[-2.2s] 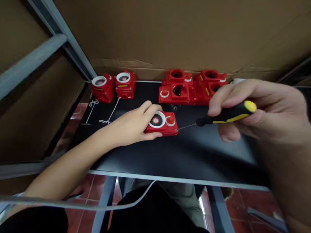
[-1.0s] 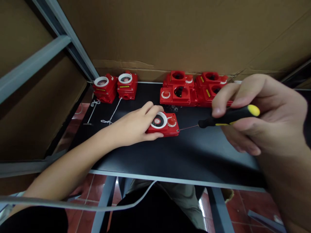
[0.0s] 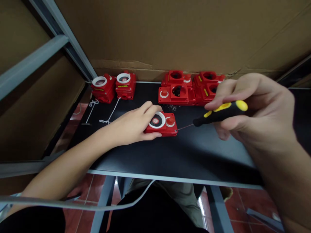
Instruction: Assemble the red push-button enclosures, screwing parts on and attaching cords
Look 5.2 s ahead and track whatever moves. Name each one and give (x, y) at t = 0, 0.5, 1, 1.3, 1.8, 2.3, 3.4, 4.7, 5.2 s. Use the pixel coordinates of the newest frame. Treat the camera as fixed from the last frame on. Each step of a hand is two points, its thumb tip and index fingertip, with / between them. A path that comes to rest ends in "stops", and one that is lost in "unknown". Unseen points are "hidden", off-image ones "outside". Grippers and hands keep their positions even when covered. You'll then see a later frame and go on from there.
black and yellow screwdriver: (214, 116) (199, 138) (224, 98) (216, 105) (215, 105) (215, 109) (213, 119) (212, 119) (214, 123)
right hand: (216, 130)/(232, 105) (215, 133)/(217, 138) (235, 98)/(239, 77) (213, 106)/(215, 89) (215, 107)/(213, 92) (211, 111)/(215, 94) (202, 138)/(219, 116) (202, 134)/(217, 111) (220, 136)/(215, 123)

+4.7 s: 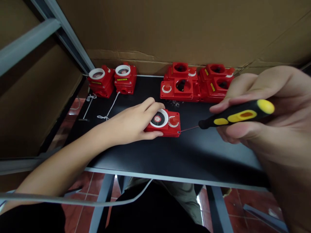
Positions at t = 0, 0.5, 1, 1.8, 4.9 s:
black and yellow screwdriver: (226, 118) (230, 123) (225, 121) (224, 121) (253, 95)
small silver screw: (179, 132) (179, 132) (179, 132) (179, 132) (180, 146)
right hand: (213, 135)/(233, 108) (234, 137)/(234, 123) (210, 130)/(221, 109) (199, 132)/(223, 109) (237, 91)/(242, 88)

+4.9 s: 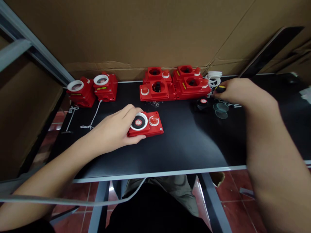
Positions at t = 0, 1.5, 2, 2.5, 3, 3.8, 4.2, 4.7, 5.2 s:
red enclosure with white-ringed push button: (145, 124) (145, 134) stops
black and yellow screwdriver: (221, 89) (183, 122) (179, 126) (177, 127) (181, 119) (191, 99) (168, 98) (174, 101) (176, 95)
left hand: (141, 135)/(141, 117) (137, 142)/(144, 127) (139, 145)/(139, 130) (139, 143)/(139, 130) (139, 145)/(140, 129) (139, 145)/(141, 128) stops
right hand: (208, 87)/(212, 84) (164, 123)/(165, 126) (165, 130)/(164, 131) (167, 130)/(165, 132) unknown

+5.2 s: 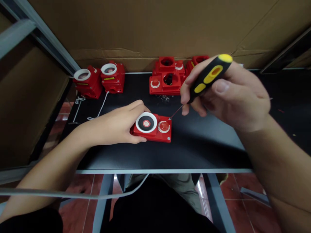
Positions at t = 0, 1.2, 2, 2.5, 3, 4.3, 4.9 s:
black and yellow screwdriver: (201, 84) (205, 90) (203, 87) (209, 94) (214, 98) (208, 91) (201, 90)
right hand: (209, 83)/(189, 82) (214, 87)/(197, 63) (211, 85)/(199, 46) (200, 117)/(217, 83) unknown

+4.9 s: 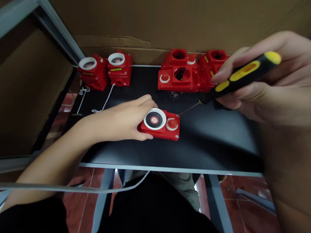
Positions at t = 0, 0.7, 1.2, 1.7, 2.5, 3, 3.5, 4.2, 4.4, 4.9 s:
black and yellow screwdriver: (229, 85) (234, 93) (232, 89) (234, 88) (232, 91) (235, 91) (228, 89) (235, 92) (234, 90) (231, 85)
right hand: (227, 100)/(235, 64) (260, 92)/(224, 88) (209, 110)/(237, 75) (257, 91)/(237, 69) (212, 106)/(257, 80) (223, 114)/(219, 85) (201, 106)/(221, 90) (188, 116)/(242, 87) (199, 114)/(219, 79) (209, 97)/(228, 70)

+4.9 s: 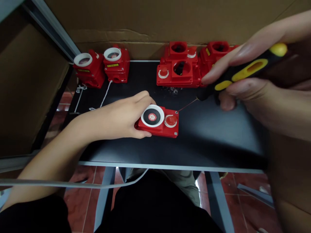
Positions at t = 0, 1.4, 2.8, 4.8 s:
red enclosure with white-ringed push button: (157, 121) (157, 121) (157, 121) (147, 112)
black and yellow screwdriver: (232, 78) (231, 82) (227, 81) hidden
left hand: (151, 133)/(154, 115) (149, 133)/(153, 115) (149, 134)/(152, 117) (155, 119)/(142, 92)
right hand: (208, 92)/(229, 60) (216, 96)/(236, 66) (210, 96)/(230, 65) unknown

